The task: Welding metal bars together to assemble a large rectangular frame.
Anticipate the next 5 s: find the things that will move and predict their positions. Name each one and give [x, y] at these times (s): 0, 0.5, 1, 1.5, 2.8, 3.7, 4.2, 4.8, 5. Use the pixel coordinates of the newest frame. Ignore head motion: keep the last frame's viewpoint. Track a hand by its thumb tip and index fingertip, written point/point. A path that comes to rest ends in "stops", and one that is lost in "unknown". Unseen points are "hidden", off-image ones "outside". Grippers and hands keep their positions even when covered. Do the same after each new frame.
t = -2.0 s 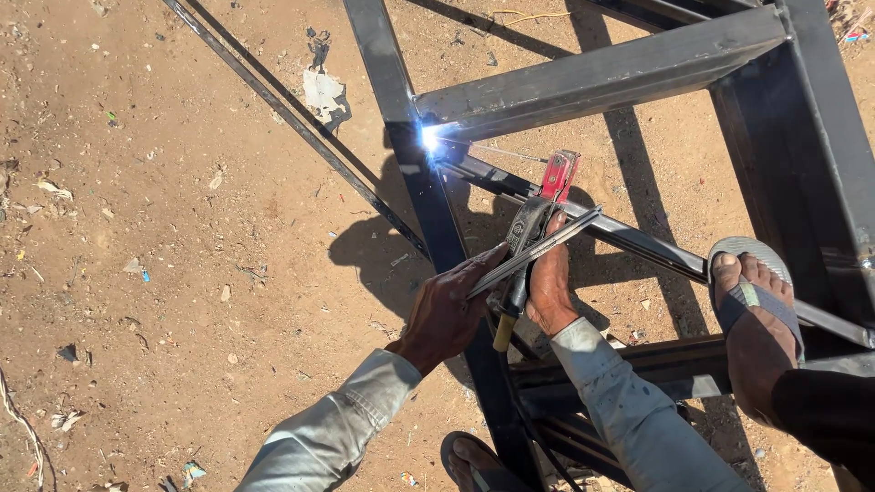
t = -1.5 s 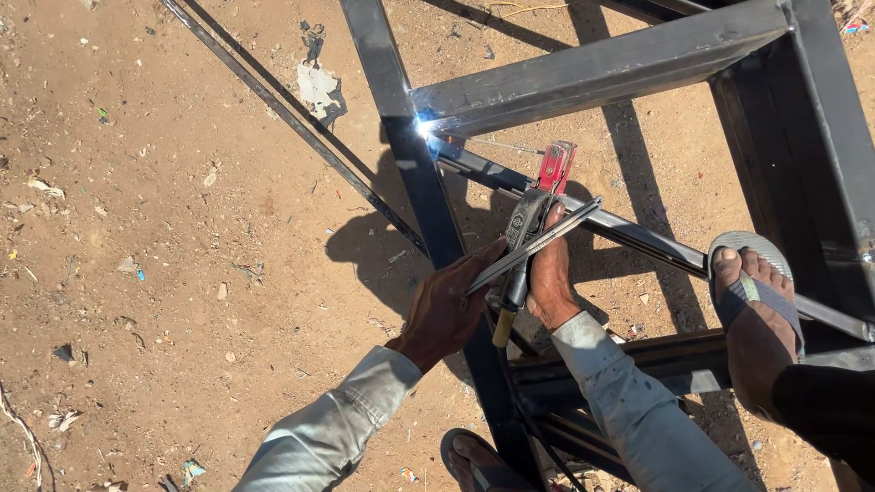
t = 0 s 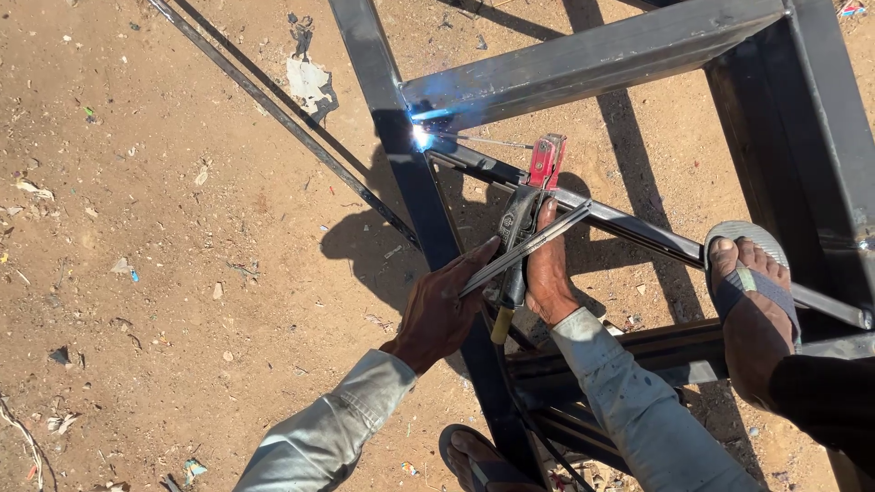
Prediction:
red and black electrode holder: [530, 202] [530, 200] [527, 198] [526, 197] [523, 195] [522, 193] [528, 194] [517, 191] [516, 191]
bundle of grey welding rods: [525, 249] [519, 253] [518, 251] [518, 251] [514, 250] [513, 251] [512, 252] [504, 248] [504, 248]
left hand: [483, 284]/[496, 237] [476, 282]/[490, 242] [473, 282]/[488, 241] [464, 289]/[486, 241] [465, 287]/[481, 242] [464, 290]/[481, 243] [463, 289]/[480, 241] [464, 285]/[475, 243] [462, 285]/[473, 241]
right hand: [556, 204]/[516, 210] [549, 205]/[518, 228] [547, 201]/[517, 229] [544, 200]/[514, 232] [538, 199]/[511, 229] [536, 199]/[514, 231] [536, 199]/[510, 225] [528, 196]/[504, 225] [527, 196]/[503, 226]

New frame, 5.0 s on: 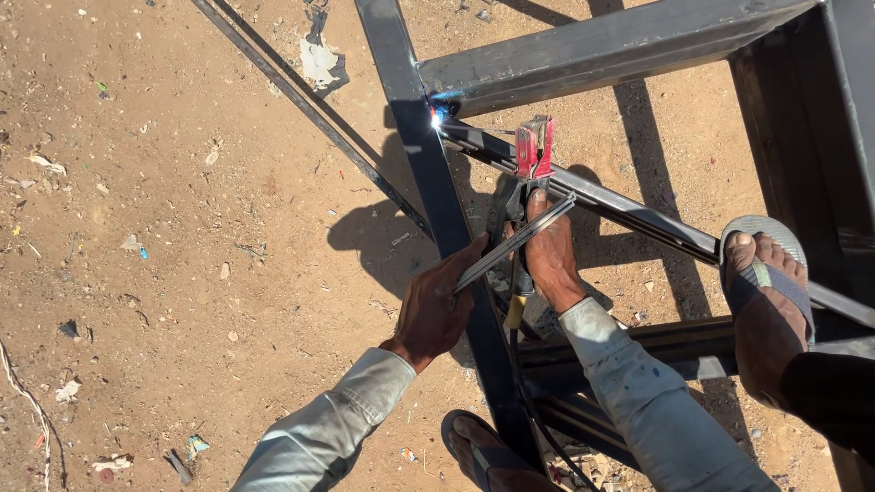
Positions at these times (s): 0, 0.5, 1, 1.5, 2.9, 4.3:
red and black electrode holder: [529, 187] [572, 181] [525, 68] hidden [430, 205] [455, 176]
bundle of grey welding rods: [514, 243] [535, 243] [470, 110] [158, 143] [378, 248] [392, 218]
left hand: [470, 278]/[484, 235] [481, 275]/[504, 230] [462, 193]/[473, 158] [253, 213]/[264, 143] [389, 252]/[415, 237] [408, 237]/[431, 221]
right hand: [539, 192]/[513, 223] [579, 193]/[552, 215] [517, 74]/[526, 86] outside [439, 229]/[448, 197] [458, 199]/[473, 180]

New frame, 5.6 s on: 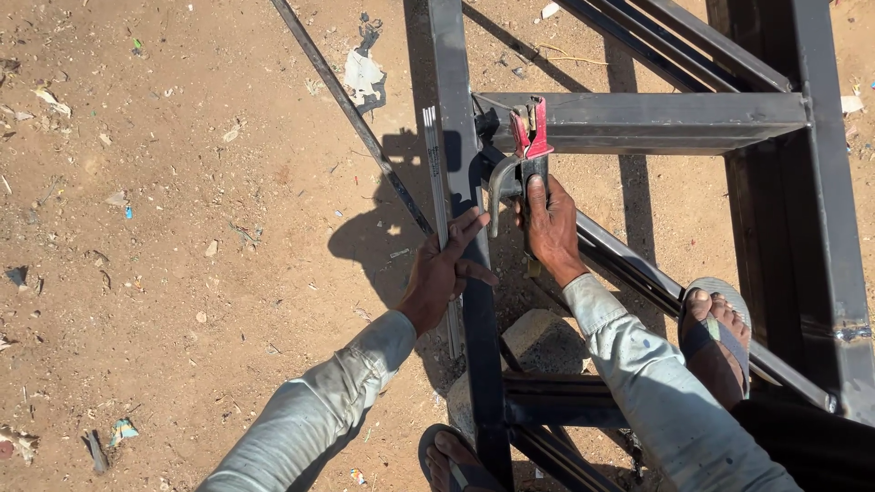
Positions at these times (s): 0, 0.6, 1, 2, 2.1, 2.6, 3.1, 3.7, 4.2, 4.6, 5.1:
right hand: [533, 178]/[516, 194] [550, 173]/[526, 192] [532, 172]/[517, 170] [526, 173]/[513, 172] [526, 173]/[513, 170] [525, 173]/[508, 173] [525, 174]/[507, 177] [521, 176]/[509, 192] stops

